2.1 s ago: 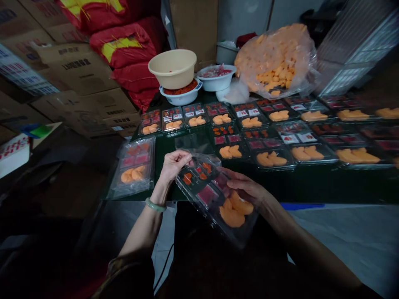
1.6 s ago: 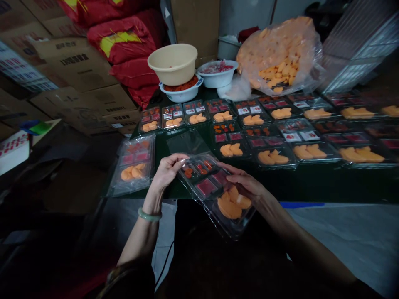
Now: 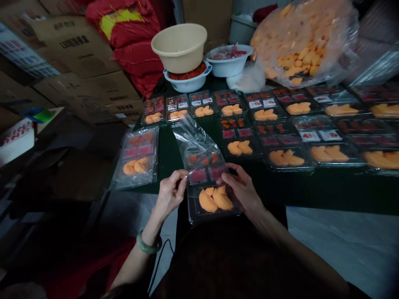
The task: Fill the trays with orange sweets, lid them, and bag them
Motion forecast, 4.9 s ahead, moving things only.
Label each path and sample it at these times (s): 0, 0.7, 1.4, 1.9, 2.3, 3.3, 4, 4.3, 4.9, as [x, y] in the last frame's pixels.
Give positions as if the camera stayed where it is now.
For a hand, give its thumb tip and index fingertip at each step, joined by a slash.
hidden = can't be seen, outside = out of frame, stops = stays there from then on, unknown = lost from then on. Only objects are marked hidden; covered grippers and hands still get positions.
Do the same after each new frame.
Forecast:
clear tray of orange sweets: [209, 184] [200, 168] [190, 151] [191, 148] [174, 151] stops
clear plastic bag: [196, 148] [191, 147] [189, 146] [191, 145] [174, 149] stops
clear plastic lid: hidden hidden hidden hidden hidden [242, 150] [219, 125] [239, 129] [237, 135]
left hand: [186, 177]/[189, 176] [181, 175]/[187, 173] [189, 178]/[185, 171] [189, 169]/[185, 177] [177, 174]/[178, 173] [225, 137]/[224, 136] [197, 95]/[192, 91] [222, 119]/[213, 113] [226, 144]/[221, 134]
right hand: [223, 172]/[226, 164] [206, 197]/[202, 179] [197, 171]/[196, 170] [193, 178]/[187, 180] [198, 185]/[193, 181] [267, 147]/[255, 137] [240, 156]/[233, 147] [257, 138]/[253, 128] [243, 135]/[244, 131]

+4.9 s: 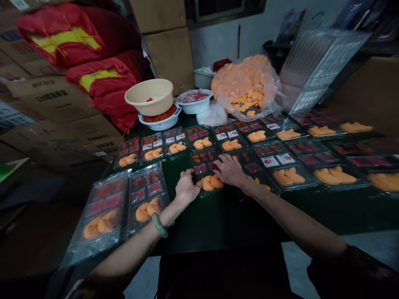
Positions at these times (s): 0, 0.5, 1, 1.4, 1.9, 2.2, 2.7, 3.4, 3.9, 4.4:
clear tray of orange sweets: [209, 172] [209, 172] [209, 172] [209, 172] [209, 172] [209, 172] [202, 182] [203, 187] [206, 180] [208, 174]
clear plastic lid: [209, 170] [206, 174] [202, 179] [198, 172] [202, 167] [202, 178] [204, 180] [204, 187] [204, 188] [204, 183]
left hand: [200, 181]/[195, 171] [198, 177]/[191, 166] [188, 176]/[183, 168] [195, 159]/[198, 152] [195, 173]/[186, 163] [193, 175]/[186, 166] [198, 177]/[193, 167] [197, 172]/[195, 164] [210, 124]/[212, 126] [214, 117]/[209, 120]
right hand: [214, 170]/[215, 164] [210, 176]/[209, 167] [219, 168]/[218, 154] [201, 167]/[200, 161] [211, 176]/[215, 159] [209, 177]/[212, 167] [211, 171]/[211, 164] [207, 179]/[210, 176] [213, 194]/[209, 189] [213, 188]/[208, 185]

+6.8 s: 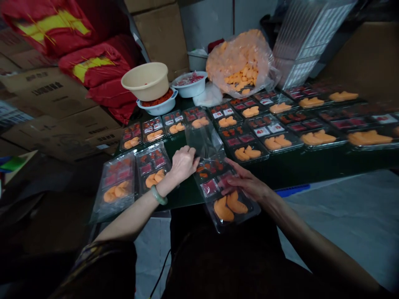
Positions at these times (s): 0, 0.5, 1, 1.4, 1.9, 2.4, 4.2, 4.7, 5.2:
clear tray of orange sweets: [223, 191] [223, 187] [206, 180] [207, 179] [198, 156] [193, 158] hidden [151, 170] [151, 170]
clear plastic lid: [223, 189] [223, 186] [206, 178] [207, 177] [198, 155] [193, 157] hidden hidden hidden
clear plastic bag: [204, 143] [214, 153] [197, 153] [202, 157] [197, 155] [193, 158] hidden [151, 170] [151, 170]
left hand: [198, 158]/[194, 156] [198, 162]/[196, 167] [185, 180]/[190, 181] [186, 181]/[191, 183] [189, 187]/[190, 192] [192, 192]/[197, 197] unknown
right hand: [227, 181]/[225, 160] [232, 178]/[234, 159] [213, 173]/[217, 163] [217, 208]/[210, 187] [205, 176]/[207, 167] [199, 173]/[200, 176] [209, 102]/[209, 100] [207, 104]/[211, 102] [199, 96]/[203, 101]

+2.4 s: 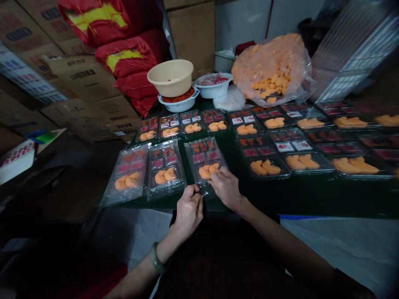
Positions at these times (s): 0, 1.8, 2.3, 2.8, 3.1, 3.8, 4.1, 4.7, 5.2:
clear tray of orange sweets: [206, 162] hidden [162, 166] stops
clear plastic bag: [206, 162] hidden [162, 166] stops
clear tray of orange sweets: [260, 156] [260, 156] [260, 156] [260, 156] [260, 156] [256, 156] [249, 157] [239, 161] [279, 199]
clear plastic bag: hidden hidden hidden [225, 95] [197, 141] [219, 159] [217, 160] [205, 165] [206, 146]
right hand: [209, 178]/[210, 182] [230, 106]/[230, 104] [228, 107]/[232, 106] [222, 98]/[224, 104] [207, 161]/[205, 160] [264, 152]/[270, 147] [255, 156]/[261, 150] [240, 150]/[246, 152] [283, 175]/[279, 172]

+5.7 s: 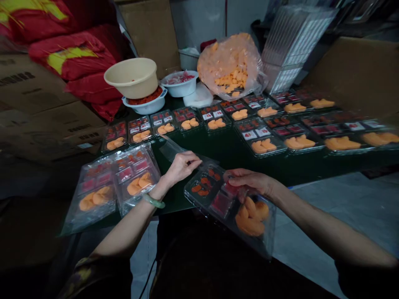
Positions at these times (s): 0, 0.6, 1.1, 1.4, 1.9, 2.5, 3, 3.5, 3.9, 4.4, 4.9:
clear tray of orange sweets: [231, 202] [228, 202] [229, 196] [226, 201] [224, 198] [219, 194] [210, 183] [197, 167] [186, 162] [206, 162] [222, 157]
clear plastic bag: [181, 154] [188, 150] [190, 150] [195, 145] [203, 148] [194, 154] [186, 152] [188, 152] [183, 157] [205, 159] [221, 155]
left hand: [202, 162]/[202, 166] [203, 157]/[201, 163] [205, 169]/[210, 169] [206, 170]/[211, 172] [189, 166]/[184, 168] [192, 180]/[194, 175] [186, 179]/[194, 173] [182, 182]/[188, 174] [178, 191]/[184, 184] [185, 191]/[191, 180] [184, 189]/[184, 184]
right hand: [229, 183]/[228, 183] [226, 184]/[225, 185] [232, 181]/[224, 160] [226, 183]/[217, 163] [227, 181]/[221, 162] [223, 178]/[226, 163] [218, 205]/[208, 174] [201, 188]/[200, 166] [192, 183]/[199, 171] [201, 187]/[200, 190] [207, 173]/[205, 174]

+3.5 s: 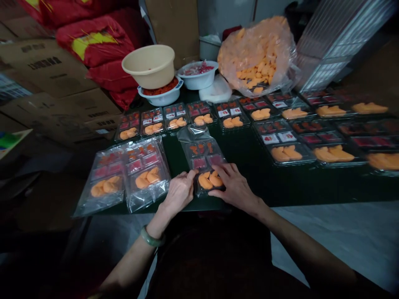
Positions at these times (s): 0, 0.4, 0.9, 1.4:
clear tray of orange sweets: [207, 168] [197, 161] [218, 164] [236, 160]
clear plastic bag: [199, 151] [194, 155] [217, 160] [236, 158]
left hand: [190, 182]/[198, 174] [186, 191]/[192, 184] [193, 192]/[200, 181] [192, 191]/[193, 186]
right hand: [209, 192]/[211, 168] [201, 184]/[210, 172] [210, 190]/[208, 192] [218, 176]/[215, 176]

